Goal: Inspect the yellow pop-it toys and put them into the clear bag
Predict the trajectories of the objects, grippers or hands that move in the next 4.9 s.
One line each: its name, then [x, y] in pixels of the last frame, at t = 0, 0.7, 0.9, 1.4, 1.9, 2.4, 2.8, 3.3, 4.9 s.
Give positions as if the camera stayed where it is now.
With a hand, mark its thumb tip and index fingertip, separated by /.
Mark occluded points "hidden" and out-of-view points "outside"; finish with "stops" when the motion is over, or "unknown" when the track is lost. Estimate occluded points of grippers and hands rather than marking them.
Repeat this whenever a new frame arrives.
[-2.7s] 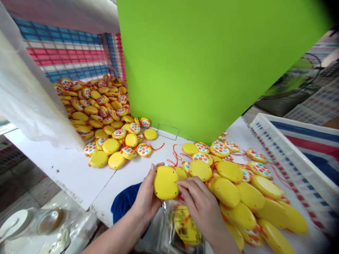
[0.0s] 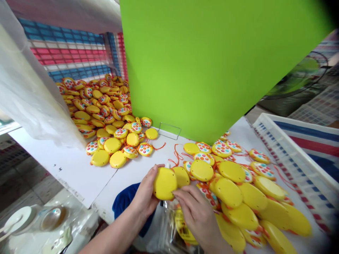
yellow duck pop-it toy: [165, 183] [164, 182] [165, 181] [155, 172] [158, 174] [159, 177] [158, 177] [158, 177] [164, 174]
left hand: [158, 165]/[165, 166] [156, 164]/[163, 164] [157, 163]/[164, 164] [146, 157]/[153, 157] [149, 158]/[155, 158] [151, 160]/[157, 159] [150, 160]/[156, 160] [151, 161]/[156, 160] [148, 156]/[160, 162]
right hand: [182, 194]/[173, 193] [177, 196]/[168, 197] [181, 187]/[174, 186] [171, 187]/[168, 189] [168, 186]/[167, 189] [170, 183]/[169, 187] [171, 186]/[167, 187] [170, 185]/[168, 187] [169, 169]/[166, 169]

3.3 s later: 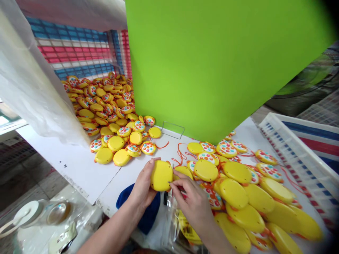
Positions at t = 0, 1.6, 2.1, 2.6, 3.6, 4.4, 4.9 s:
yellow duck pop-it toy: [162, 176] [168, 173] [171, 172] [204, 170] stops
yellow duck pop-it toy: [149, 147] [149, 147] [149, 147] [148, 146] [169, 147] [173, 146] [185, 214]
left hand: [155, 159]/[160, 159] [152, 155]/[164, 160] [172, 188]/[167, 158] [151, 152]/[156, 144] [168, 159]/[168, 147] [178, 150]/[174, 144] [174, 200]/[172, 179]
right hand: [174, 184]/[172, 186] [173, 168]/[170, 168] [179, 168]/[174, 166] [209, 166]/[214, 155] [180, 171]/[177, 165] [180, 171]/[182, 159] unknown

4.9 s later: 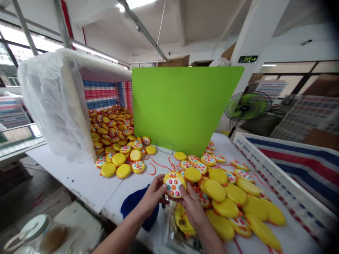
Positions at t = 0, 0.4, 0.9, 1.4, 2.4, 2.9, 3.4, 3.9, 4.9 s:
yellow duck pop-it toy: [174, 185] [173, 206] [172, 197] [169, 193] [214, 179] stops
yellow duck pop-it toy: [138, 167] [138, 167] [138, 167] [138, 167] [143, 166] [170, 177] [172, 182] [169, 186] [196, 159]
left hand: [168, 184]/[167, 176] [168, 204]/[168, 186] [174, 213]/[167, 178] [169, 187]/[164, 173] [148, 169]/[149, 162] [164, 167]/[166, 169] [175, 180]/[169, 165] [169, 170]/[168, 167] [131, 170]/[130, 164]

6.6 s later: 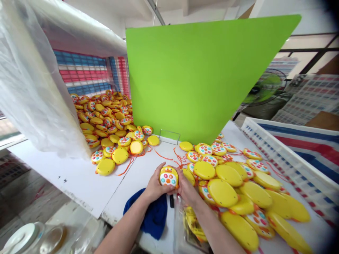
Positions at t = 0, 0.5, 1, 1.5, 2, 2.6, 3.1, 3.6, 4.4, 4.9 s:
yellow duck pop-it toy: [169, 178] [169, 178] [169, 178] [170, 178] [173, 177] [195, 164] [229, 152] stops
yellow duck pop-it toy: [137, 147] [137, 147] [137, 147] [137, 147] [137, 147] [137, 147] [135, 146] [168, 171] [171, 173] [207, 153]
left hand: [174, 188]/[165, 163] [169, 177]/[162, 161] [172, 186]/[165, 163] [175, 188]/[165, 163] [177, 187]/[164, 163] [152, 154]/[151, 147] [140, 149]/[139, 140] [166, 161]/[163, 155] [173, 173]/[163, 160] [163, 159]/[161, 150]
right hand: [179, 169]/[169, 166] [180, 168]/[170, 166] [172, 174]/[171, 168] [175, 170]/[170, 167] [179, 171]/[171, 167] [200, 161]/[202, 157] [178, 164]/[172, 163] [176, 168]/[172, 166] [183, 166]/[173, 159] [207, 164]/[191, 153]

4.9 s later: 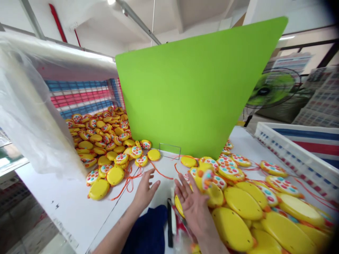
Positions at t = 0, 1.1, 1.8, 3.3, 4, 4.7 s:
yellow duck pop-it toy: [205, 176] [225, 184] stops
yellow duck pop-it toy: [154, 155] [166, 197] [164, 202] [171, 189] [169, 191] [166, 199]
left hand: [158, 181]/[156, 170] [163, 189]/[163, 182] [161, 200]/[156, 181] [167, 196]/[162, 181] [171, 203]/[157, 177] [163, 196]/[160, 182]
right hand: [205, 192]/[189, 174] [172, 192]/[169, 187] [172, 198]/[167, 186] [179, 192]/[173, 187] [175, 197]/[174, 182] [175, 197]/[167, 185]

